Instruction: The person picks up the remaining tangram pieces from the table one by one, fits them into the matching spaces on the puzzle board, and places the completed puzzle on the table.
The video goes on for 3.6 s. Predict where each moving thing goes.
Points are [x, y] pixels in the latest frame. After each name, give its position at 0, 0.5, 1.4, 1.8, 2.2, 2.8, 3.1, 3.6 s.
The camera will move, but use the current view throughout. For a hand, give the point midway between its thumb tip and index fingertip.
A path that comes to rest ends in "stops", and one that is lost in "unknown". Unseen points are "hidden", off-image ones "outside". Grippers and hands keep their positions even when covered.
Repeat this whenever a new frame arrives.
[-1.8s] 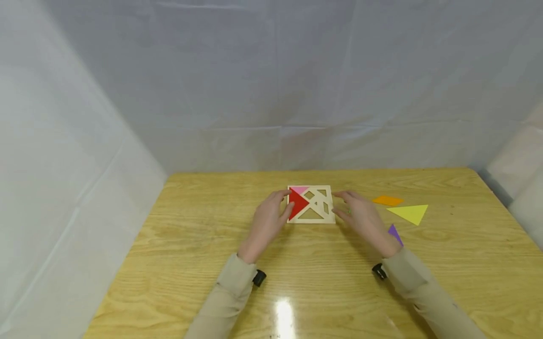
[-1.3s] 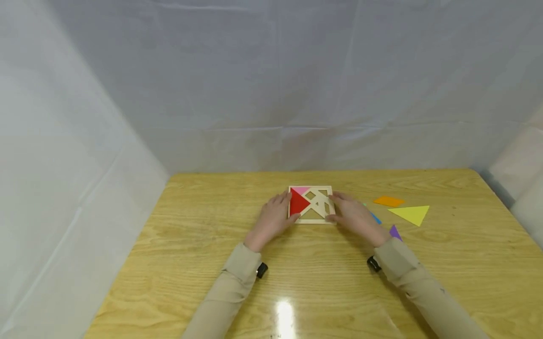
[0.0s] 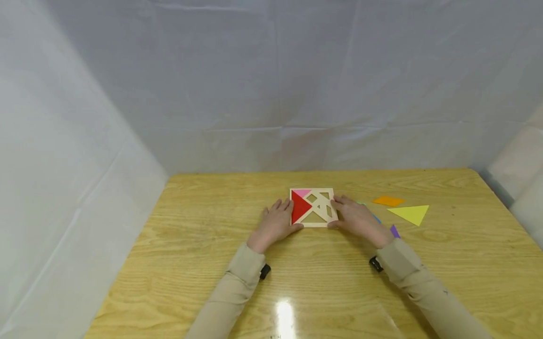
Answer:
wooden tangram puzzle board: [314, 207] [315, 210] [317, 217] [319, 221] [320, 223] [322, 228] [323, 230] [325, 234]
right hand: [321, 211] [323, 215] [326, 222] [327, 225] [328, 228] [331, 233] [332, 236] [333, 239]

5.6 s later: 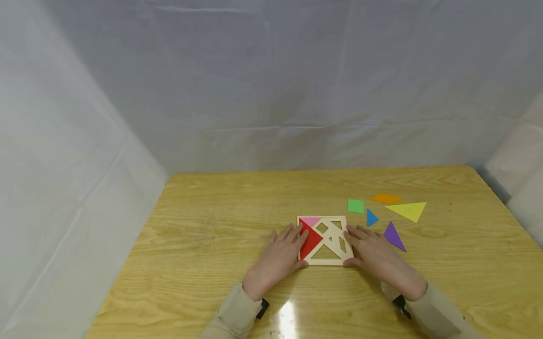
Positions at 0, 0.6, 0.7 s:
right hand: [334, 246] [342, 236] [352, 226]

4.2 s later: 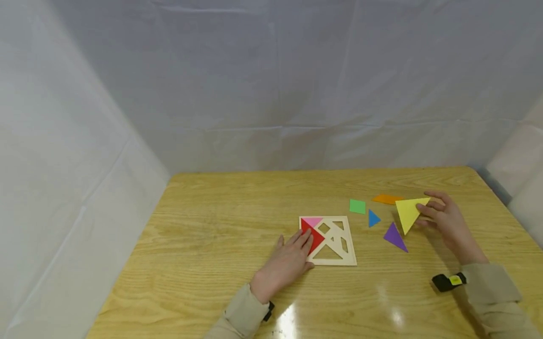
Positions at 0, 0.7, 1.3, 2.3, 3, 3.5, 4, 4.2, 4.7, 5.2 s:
large yellow triangle piece: [408, 212] [403, 211] [399, 212] [385, 217] [378, 223] [374, 226] [372, 231] [371, 232] [367, 234] [362, 237]
right hand: [408, 199] [406, 206] [402, 207] [382, 210] [372, 212] [367, 214] [364, 219] [363, 220] [361, 221] [356, 225]

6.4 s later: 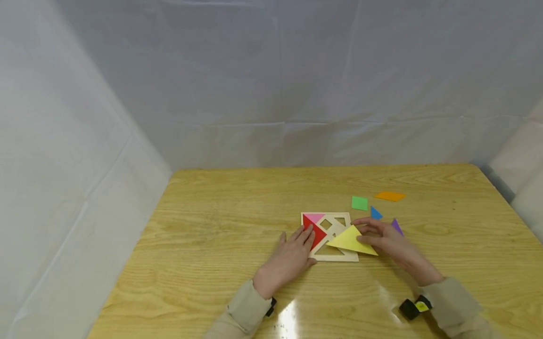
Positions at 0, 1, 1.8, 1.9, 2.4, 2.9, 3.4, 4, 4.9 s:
large yellow triangle piece: [351, 241] [341, 247] [335, 248] [334, 248] [330, 249] stops
right hand: [345, 228] [332, 233] [327, 234] [326, 234] [322, 235] stops

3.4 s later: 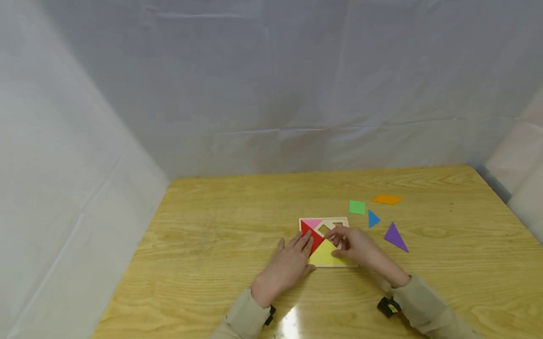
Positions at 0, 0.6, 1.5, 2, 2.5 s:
right hand: [320, 243] [321, 247] [321, 244] [338, 226] [366, 197]

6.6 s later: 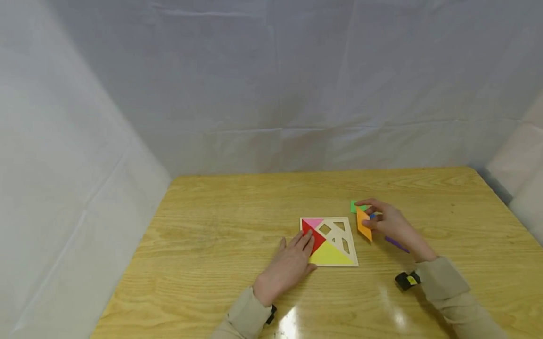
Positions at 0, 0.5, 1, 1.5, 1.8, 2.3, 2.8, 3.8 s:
orange parallelogram piece: [363, 225] [354, 229] [346, 234] [346, 238] [346, 242] [347, 245] stops
right hand: [348, 212] [340, 217] [334, 222] [332, 228] [332, 232] [332, 234] [331, 235] [342, 217]

